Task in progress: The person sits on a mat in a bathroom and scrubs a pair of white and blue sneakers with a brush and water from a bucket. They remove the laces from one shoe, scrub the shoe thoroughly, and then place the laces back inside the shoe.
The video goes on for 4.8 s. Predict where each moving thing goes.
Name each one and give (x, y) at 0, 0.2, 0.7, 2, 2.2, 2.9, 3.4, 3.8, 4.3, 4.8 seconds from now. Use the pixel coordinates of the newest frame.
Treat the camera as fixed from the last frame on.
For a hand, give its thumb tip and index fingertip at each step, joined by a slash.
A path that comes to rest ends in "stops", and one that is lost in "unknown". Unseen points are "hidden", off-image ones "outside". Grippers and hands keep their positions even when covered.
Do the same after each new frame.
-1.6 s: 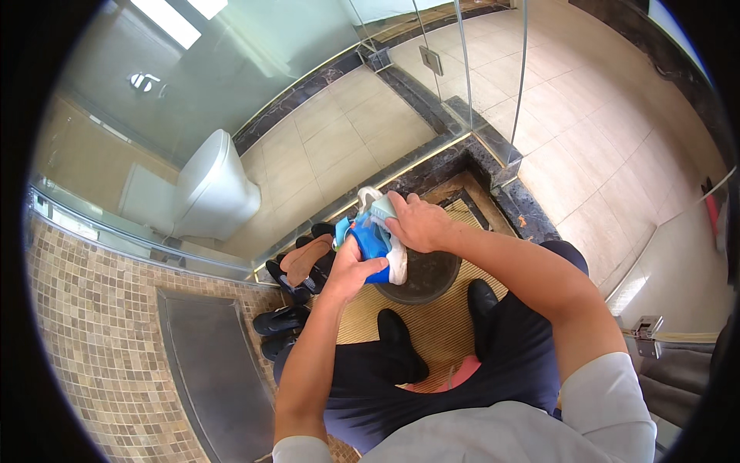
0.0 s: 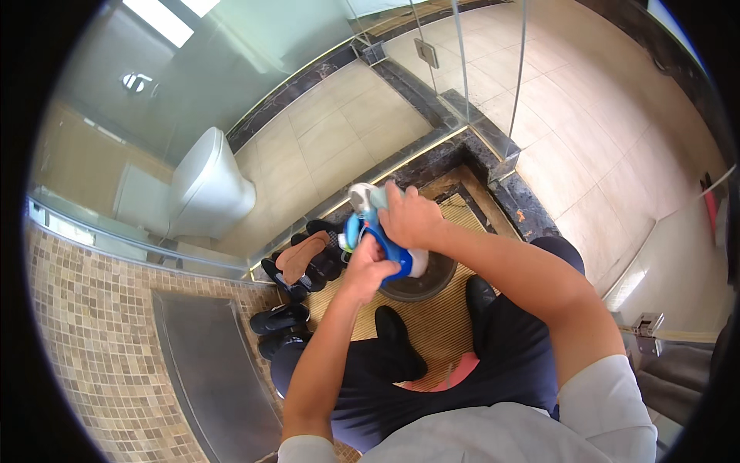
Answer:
white and blue sneaker: (377, 234) (370, 228) (349, 221) (341, 237) (341, 233) (325, 209) (333, 220) (336, 229) (326, 227) (327, 227)
light blue scrub brush: (378, 200) (376, 212) (380, 233) (348, 224) (349, 210) (362, 225) (360, 201) (373, 215) (374, 205) (363, 200)
left hand: (393, 261)/(390, 233) (399, 255)/(393, 228) (386, 248)/(372, 223) (330, 222)/(339, 213) (331, 219)/(334, 211) (293, 214)/(299, 207) (307, 221)/(314, 214) (309, 223)/(316, 217) (303, 226)/(305, 223) (318, 222)/(316, 222)
right hand: (384, 216)/(399, 192) (379, 227)/(391, 208) (382, 242)/(400, 234) (360, 251)/(363, 196) (358, 235)/(362, 182) (374, 240)/(373, 206) (371, 223)/(369, 176) (385, 233)/(379, 191) (387, 223)/(386, 181) (379, 226)/(375, 173)

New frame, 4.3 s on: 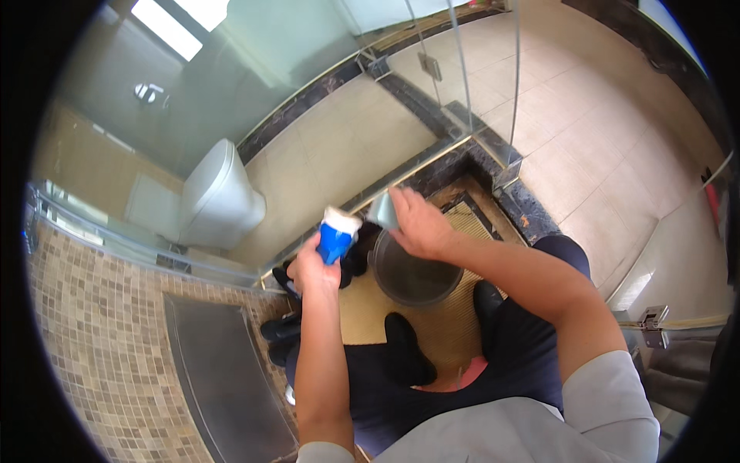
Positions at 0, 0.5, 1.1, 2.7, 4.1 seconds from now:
white and blue sneaker: (338, 234) (339, 233) (338, 230) (370, 241) (334, 242)
light blue scrub brush: (384, 211) (373, 205) (385, 209) (402, 198) (358, 240)
left hand: (316, 233)/(318, 231) (331, 228)/(328, 228) (339, 242)/(337, 222) (331, 243)/(346, 233) (311, 241)/(325, 225)
right hand: (397, 228)/(395, 188) (389, 230)/(384, 180) (407, 225)/(382, 189) (404, 212)/(403, 178) (384, 245)/(362, 204)

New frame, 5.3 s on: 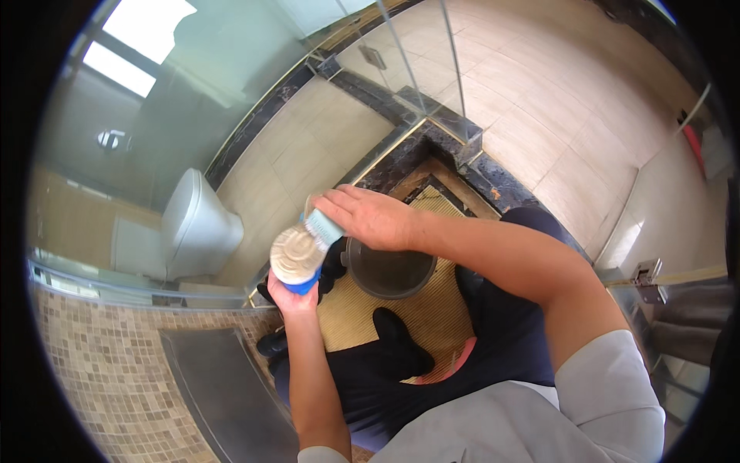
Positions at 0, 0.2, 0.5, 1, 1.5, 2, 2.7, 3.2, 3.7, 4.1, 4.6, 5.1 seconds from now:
white and blue sneaker: (299, 252) (323, 237) (339, 248) (317, 239) (337, 245) (363, 251) (327, 238) (343, 247) (332, 248) (357, 242) (369, 250) (389, 254)
light blue scrub brush: (324, 227) (375, 176) (359, 185) (378, 169) (353, 186) (388, 184) (363, 227) (368, 221) (362, 243) (380, 210) (382, 161) (362, 179)
left hand: (274, 257)/(287, 235) (279, 258)/(297, 236) (292, 259)/(307, 241) (273, 261)/(291, 240) (299, 259)/(309, 238) (338, 268)/(346, 244) (307, 253)/(311, 232) (333, 251)/(338, 239) (326, 244)/(328, 244) (341, 248)/(343, 233) (372, 256)/(365, 264) (406, 264)/(402, 263)
right hand: (356, 223)/(325, 197) (385, 189)/(378, 159) (367, 202)/(364, 159) (379, 179)/(386, 148) (351, 191)/(364, 176) (379, 170)/(378, 181) (358, 212)/(377, 203) (364, 210)/(379, 203) (360, 231)/(379, 225) (372, 200)/(374, 210) (376, 149)/(387, 150) (354, 166)/(366, 158)

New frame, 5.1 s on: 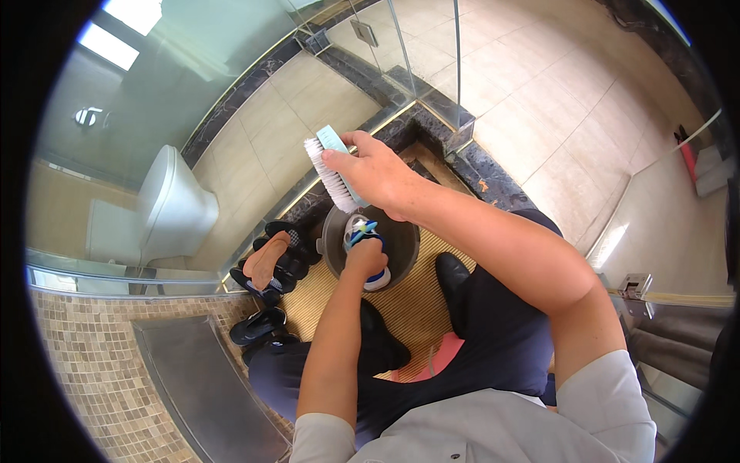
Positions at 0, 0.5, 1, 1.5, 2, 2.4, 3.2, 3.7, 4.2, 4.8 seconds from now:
white and blue sneaker: (363, 245) (375, 243) (371, 258) (376, 243) (349, 243) (344, 211) (342, 218) (340, 214) (344, 215) (301, 215)
light blue scrub brush: (334, 169) (327, 174) (331, 175) (325, 170) (326, 173) (365, 151) (331, 178) (331, 172) (337, 168) (340, 243)
left hand: (381, 256)/(377, 254) (392, 251)/(390, 251) (403, 244)/(402, 235) (387, 245)/(382, 245) (344, 249)/(346, 237) (345, 249)/(336, 221) (306, 229)/(334, 209) (302, 238)/(324, 215) (298, 237)/(318, 217) (279, 251)/(286, 226)
right hand: (326, 154)/(341, 145) (320, 161)/(332, 153) (324, 163)/(336, 157) (316, 159)/(330, 151) (320, 165)/(335, 160) (353, 137)/(351, 147) (319, 178)/(328, 159) (317, 172)/(332, 150) (322, 162)/(336, 151) (336, 247)/(351, 216)

